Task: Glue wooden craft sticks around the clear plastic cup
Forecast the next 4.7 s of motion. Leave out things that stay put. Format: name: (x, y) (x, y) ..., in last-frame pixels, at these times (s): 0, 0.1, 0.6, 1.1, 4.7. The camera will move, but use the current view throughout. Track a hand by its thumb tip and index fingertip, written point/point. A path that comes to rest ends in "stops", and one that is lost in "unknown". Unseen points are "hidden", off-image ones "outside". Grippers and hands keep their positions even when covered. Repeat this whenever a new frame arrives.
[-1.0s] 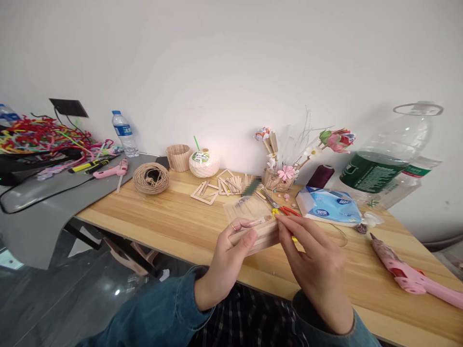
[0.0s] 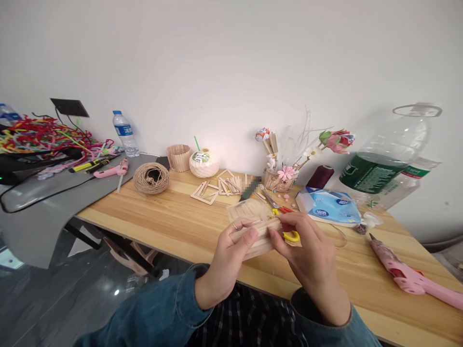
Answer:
clear plastic cup partly covered with craft sticks: (253, 226) (254, 226) (258, 228) (249, 214) (295, 234)
large pink hot glue gun: (407, 276) (407, 276) (407, 276) (407, 276) (389, 287)
left hand: (257, 226)/(253, 224) (259, 227)/(254, 224) (260, 228)/(257, 226) (260, 231)/(266, 222) (282, 231)/(279, 234)
right hand: (274, 224)/(279, 223) (275, 225)/(280, 224) (288, 222)/(284, 224) (280, 224)/(278, 222) (356, 275)/(324, 256)

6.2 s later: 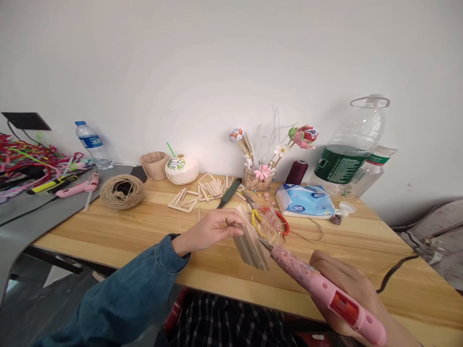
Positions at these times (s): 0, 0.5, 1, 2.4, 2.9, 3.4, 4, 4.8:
clear plastic cup partly covered with craft sticks: (259, 236) (255, 227) (254, 223) (224, 222) (216, 220) (216, 220) (216, 220) (219, 224)
large pink hot glue gun: (327, 292) (327, 295) (327, 293) (357, 262) (351, 267) stops
single wooden craft stick: (199, 215) (199, 215) hidden hidden hidden hidden (224, 257) (217, 239)
left hand: (246, 231)/(248, 232) (241, 226)/(241, 223) (237, 221)/(237, 222) (210, 215)/(222, 211) (196, 220)/(193, 219) (180, 225)/(181, 227) (227, 244)/(231, 242) (218, 224)/(223, 221)
right hand: (321, 282)/(320, 295) (315, 284)/(321, 299) (319, 287)/(309, 287) (349, 264)/(361, 262) unknown

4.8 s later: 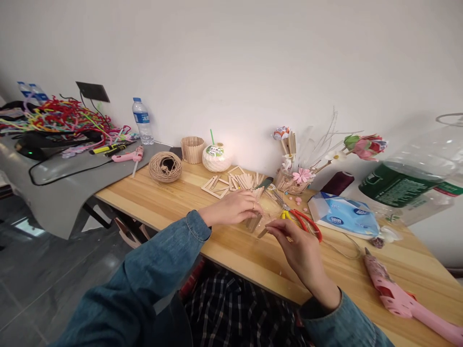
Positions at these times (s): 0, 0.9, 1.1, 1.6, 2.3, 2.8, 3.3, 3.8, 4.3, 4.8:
clear plastic cup partly covered with craft sticks: (259, 217) (260, 213) (260, 214) (260, 213) (259, 212) (261, 211) (264, 209) stops
single wooden craft stick: (265, 229) (260, 227) (260, 226) (259, 225) (256, 227) (257, 227) (257, 227) hidden hidden hidden
left hand: (259, 216)/(262, 215) (259, 216)/(262, 217) (260, 216)/(263, 218) (259, 214)/(263, 219) (257, 217)/(261, 220) (260, 222)/(256, 223) (264, 222)/(253, 225) (259, 224)/(255, 225) stops
right hand: (268, 226)/(269, 227) (268, 223)/(268, 223) (267, 222)/(267, 222) (267, 222)/(266, 222) (264, 221)/(264, 221) (263, 221)/(263, 221) (263, 221)/(263, 221) (261, 225)/(266, 220) (259, 222)/(266, 222) (258, 222)/(265, 223)

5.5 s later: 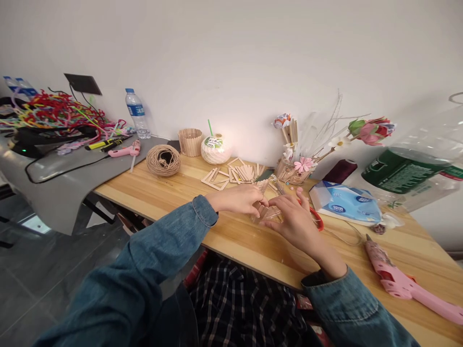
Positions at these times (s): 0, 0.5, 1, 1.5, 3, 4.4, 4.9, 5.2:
clear plastic cup partly covered with craft sticks: (268, 202) (266, 200) (265, 201) (265, 201) (281, 198) hidden hidden (275, 200)
right hand: (264, 216)/(267, 208) (268, 209)/(269, 211) (267, 210)/(267, 214) (267, 210)/(267, 215) (291, 220)/(293, 213) (307, 249)/(292, 266) (303, 235)/(303, 244) (297, 234)/(290, 237)

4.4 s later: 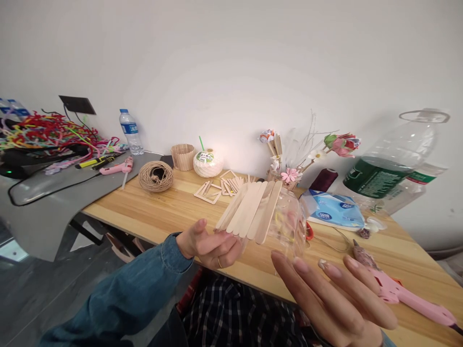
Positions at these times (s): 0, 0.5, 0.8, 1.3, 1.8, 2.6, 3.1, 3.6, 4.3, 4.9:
clear plastic cup partly covered with craft sticks: hidden hidden (261, 212) (260, 214) (260, 214) (268, 225) (264, 220) (253, 223) (255, 226) (255, 201)
right hand: (290, 258)/(276, 276) (285, 245)/(284, 253) (280, 244)/(273, 248) (270, 244)/(265, 246) (278, 224)/(277, 227) (289, 220)/(287, 219) (288, 215)/(283, 203) (265, 226)/(261, 209) (253, 244)/(252, 247) (271, 227)/(264, 206)

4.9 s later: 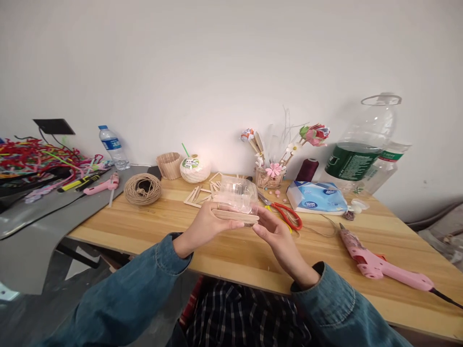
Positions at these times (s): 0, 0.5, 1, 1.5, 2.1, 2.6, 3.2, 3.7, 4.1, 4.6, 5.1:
clear plastic cup partly covered with craft sticks: (236, 200) (234, 200) (232, 199) (232, 193) (232, 195) (237, 194) (244, 201) (247, 201) (248, 203) (248, 204) (248, 210)
left hand: (248, 225)/(244, 216) (247, 223)/(246, 215) (244, 220)/(241, 214) (249, 210)/(249, 199) (249, 213)/(251, 205) (247, 213)/(253, 201) (251, 219)/(254, 208) (254, 228)/(252, 219) (253, 229)/(251, 224) (254, 230)/(252, 223) (241, 207)/(256, 217)
right hand: (253, 224)/(248, 204) (252, 222)/(248, 204) (249, 218)/(244, 200) (256, 211)/(248, 194) (252, 212)/(250, 193) (257, 214)/(256, 193) (263, 222)/(264, 208) (268, 222)/(270, 234) (267, 222)/(274, 242) (266, 223)/(273, 239) (275, 222)/(280, 236)

